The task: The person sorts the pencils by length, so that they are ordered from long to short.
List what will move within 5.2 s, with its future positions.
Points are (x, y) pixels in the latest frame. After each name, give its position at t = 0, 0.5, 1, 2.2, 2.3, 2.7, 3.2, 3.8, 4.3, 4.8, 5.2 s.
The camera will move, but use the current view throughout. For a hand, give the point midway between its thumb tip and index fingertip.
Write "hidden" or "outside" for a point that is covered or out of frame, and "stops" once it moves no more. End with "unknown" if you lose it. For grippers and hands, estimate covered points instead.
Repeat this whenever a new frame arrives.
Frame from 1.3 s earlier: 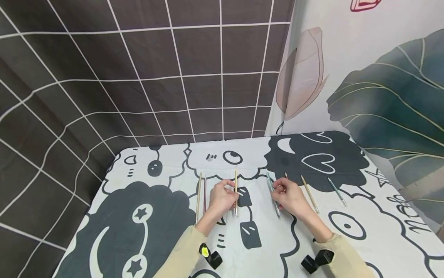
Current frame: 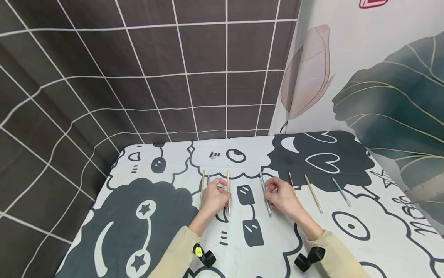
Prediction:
yellow pencil: (228, 192) (224, 192) (219, 193) (214, 197) stops
teal pencil: (265, 192) (264, 192) (261, 193) (255, 196) (255, 195) (252, 196) (250, 196) (242, 199) (236, 202) (230, 202) (227, 202)
left hand: (231, 192) (225, 193) (221, 195) (216, 199) stops
right hand: (271, 191) (269, 191) (266, 192) (260, 194) (260, 195) (257, 195) (255, 196) (246, 199) (240, 201) (234, 202) (231, 202)

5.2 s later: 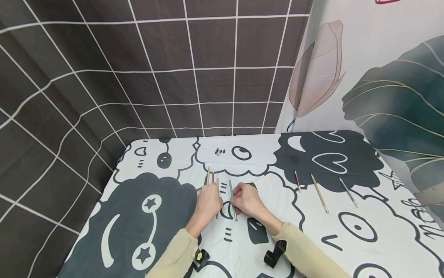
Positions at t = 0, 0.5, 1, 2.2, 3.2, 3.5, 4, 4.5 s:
teal pencil: (232, 198) (231, 197) (228, 196) (223, 197) stops
left hand: (220, 198) (220, 197) (220, 197) (220, 198) (221, 196) (224, 195) (235, 196) (249, 195)
right hand: (236, 199) (234, 198) (231, 197) (227, 199) (227, 199) (231, 198) (243, 195) (258, 194)

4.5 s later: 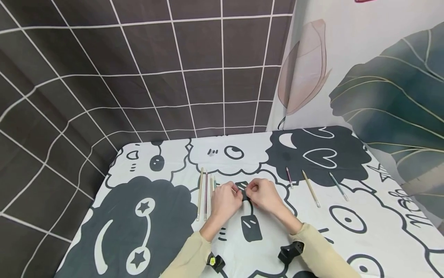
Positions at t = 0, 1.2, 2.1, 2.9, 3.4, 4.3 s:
left hand: (242, 194) (271, 189) (285, 190) (302, 192) (311, 194) (316, 191)
right hand: (251, 192) (291, 188) (310, 186) (326, 186) (335, 187) (347, 187)

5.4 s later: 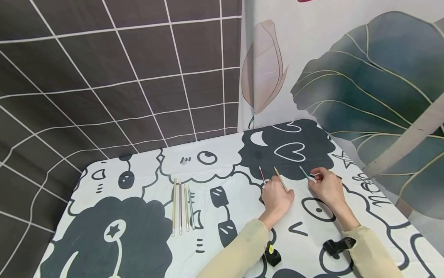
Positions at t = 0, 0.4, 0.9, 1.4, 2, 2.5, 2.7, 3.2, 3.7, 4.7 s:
shorter yellow pencil: (283, 184) (282, 183) (283, 183) (282, 182) (280, 180) (277, 180) (274, 180) (265, 181) (256, 183) (237, 188)
shorter teal pencil: (310, 178) (309, 178) (309, 178) (309, 178) (309, 175) (306, 176) (304, 176) (300, 177) (294, 177) (277, 181)
left hand: (290, 187) (289, 188) (290, 191) (289, 192) (285, 187) (282, 187) (279, 187) (270, 188) (260, 189) (240, 193)
right hand: (317, 179) (316, 179) (316, 181) (317, 181) (317, 178) (314, 177) (311, 177) (305, 177) (299, 177) (282, 182)

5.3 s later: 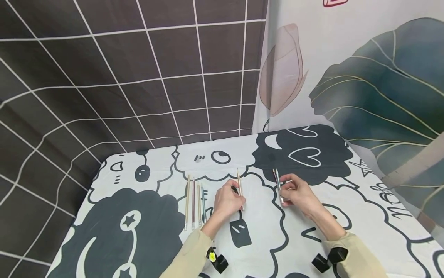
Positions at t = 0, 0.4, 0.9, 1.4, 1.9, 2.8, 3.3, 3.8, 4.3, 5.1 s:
shorter yellow pencil: (240, 190) (236, 192) (229, 195) (223, 196) (217, 198) (210, 201) stops
shorter teal pencil: (280, 186) (276, 187) (266, 190) (258, 194) (250, 195) (238, 198) (235, 199) (234, 199) (232, 199) (227, 202)
left hand: (243, 195) (238, 196) (232, 199) (226, 200) (219, 201) (212, 203) (212, 204) (211, 207) stops
right hand: (283, 187) (280, 188) (271, 189) (262, 192) (254, 194) (243, 197) (239, 198) (238, 198) (237, 198) (231, 201)

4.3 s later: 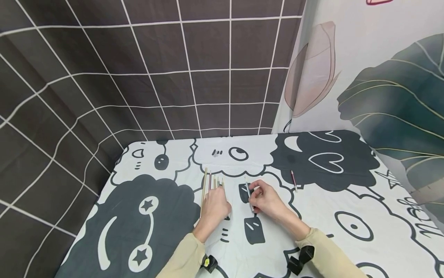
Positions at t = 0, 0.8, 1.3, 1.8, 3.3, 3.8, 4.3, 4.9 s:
shorter teal pencil: (249, 196) (243, 198) (236, 200) (233, 200) stops
left hand: (227, 202) (227, 203) (227, 203) (227, 203) (228, 201) (230, 195) (226, 194) (224, 192)
right hand: (253, 196) (247, 198) (240, 200) (237, 201) (254, 194) (268, 190) (284, 186) (297, 183)

